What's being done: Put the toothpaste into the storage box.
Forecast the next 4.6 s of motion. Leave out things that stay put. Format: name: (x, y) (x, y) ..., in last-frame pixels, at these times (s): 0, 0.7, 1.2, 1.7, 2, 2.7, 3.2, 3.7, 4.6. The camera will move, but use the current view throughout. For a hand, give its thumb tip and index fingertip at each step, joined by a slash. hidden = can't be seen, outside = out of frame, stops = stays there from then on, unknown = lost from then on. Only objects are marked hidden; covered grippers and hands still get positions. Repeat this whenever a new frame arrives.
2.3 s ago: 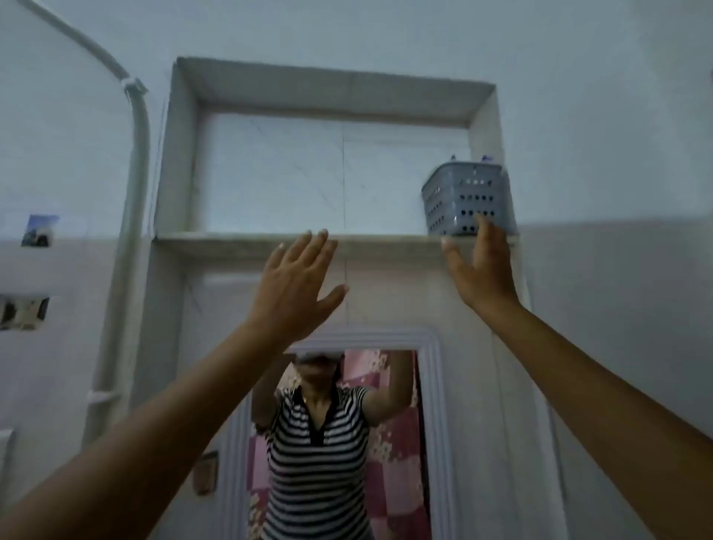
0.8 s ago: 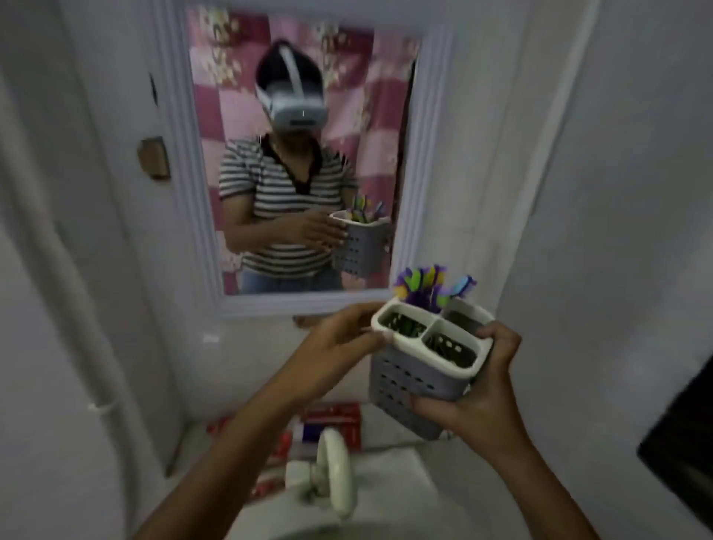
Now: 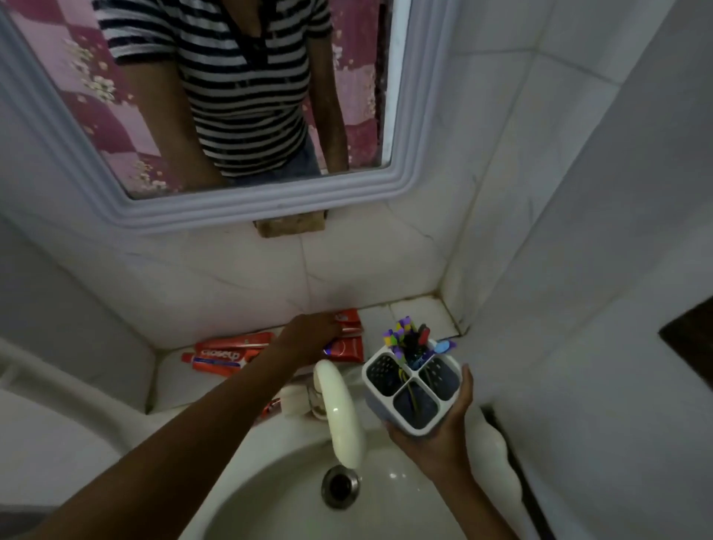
short red toothpaste tube: (341, 350) (343, 334) (338, 300) (377, 370) (383, 365) stops
red toothpaste tube: (346, 328) (346, 328) (346, 328) (340, 331) (338, 332) (395, 318) (391, 366) stops
red toothpaste tube: (342, 317) (342, 317) (342, 317) (342, 317) (342, 317) (342, 317) (342, 317) (333, 340) (407, 394)
left hand: (330, 355)/(335, 336) (341, 342)/(341, 318) (351, 306)/(342, 293) (363, 336)/(368, 331) (326, 341)/(332, 321) (405, 336)/(401, 315) (336, 298)/(341, 289) (328, 350)/(325, 330) (315, 327)/(321, 315)
right hand: (383, 433)/(448, 363) (379, 424)/(454, 363) (379, 420)/(455, 362) (377, 419)/(454, 360) (377, 420)/(454, 362) (373, 418)/(451, 360) (380, 422)/(455, 365) (379, 422)/(455, 362) (371, 420)/(450, 359)

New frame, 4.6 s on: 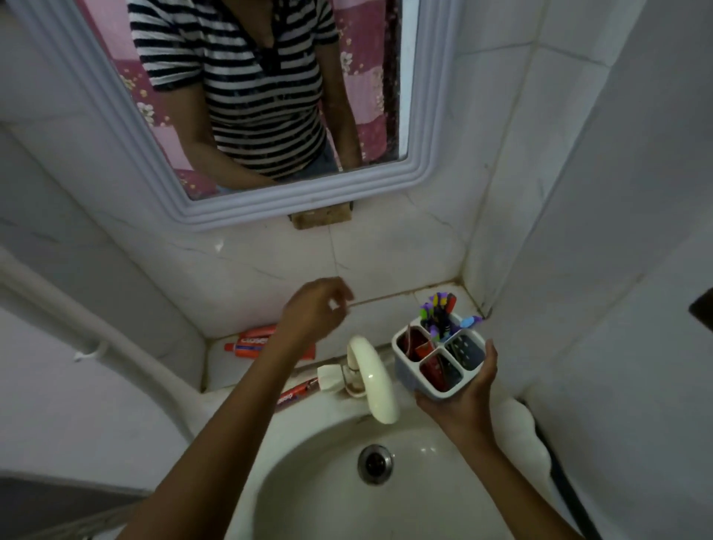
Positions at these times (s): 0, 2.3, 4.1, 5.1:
gray perforated storage box: (438, 356) (458, 360) (447, 362) hidden
short red toothpaste tube: (410, 342) (430, 341) hidden hidden
red toothpaste tube: (420, 346) (445, 349) hidden hidden
red toothpaste tube: (433, 370) (456, 370) hidden hidden
red Closeup toothpaste tube: (258, 349) (386, 274) (466, 354) hidden
long red toothpaste tube: (260, 332) (260, 332) (437, 349) hidden
slim red toothpaste tube: (295, 393) (464, 358) hidden hidden
left hand: (346, 310)/(351, 299) (387, 288)/(387, 267) (439, 355)/(440, 335) unknown
right hand: (401, 394)/(474, 337) (425, 391)/(501, 340) (407, 394)/(477, 337) unknown

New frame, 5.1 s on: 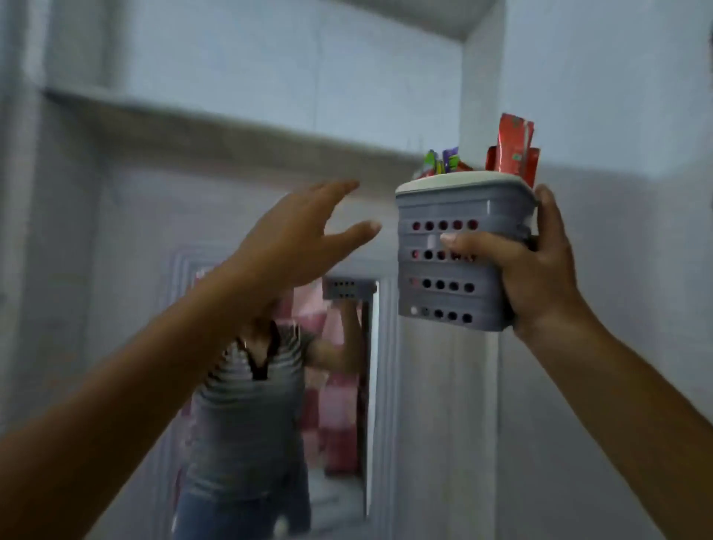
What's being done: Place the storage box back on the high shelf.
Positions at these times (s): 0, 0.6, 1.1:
gray perforated storage box: (465, 252) (443, 94) (452, 115)
red Closeup toothpaste tube: (528, 165) (478, 14) (480, 60)
long red toothpaste tube: (513, 145) (454, 6) (444, 44)
left hand: (377, 221)/(358, 174) (335, 167)/(332, 102) (332, 169)/(330, 106)
right hand: (448, 244)/(511, 185) (413, 77)/(505, 25) (424, 115)/(485, 90)

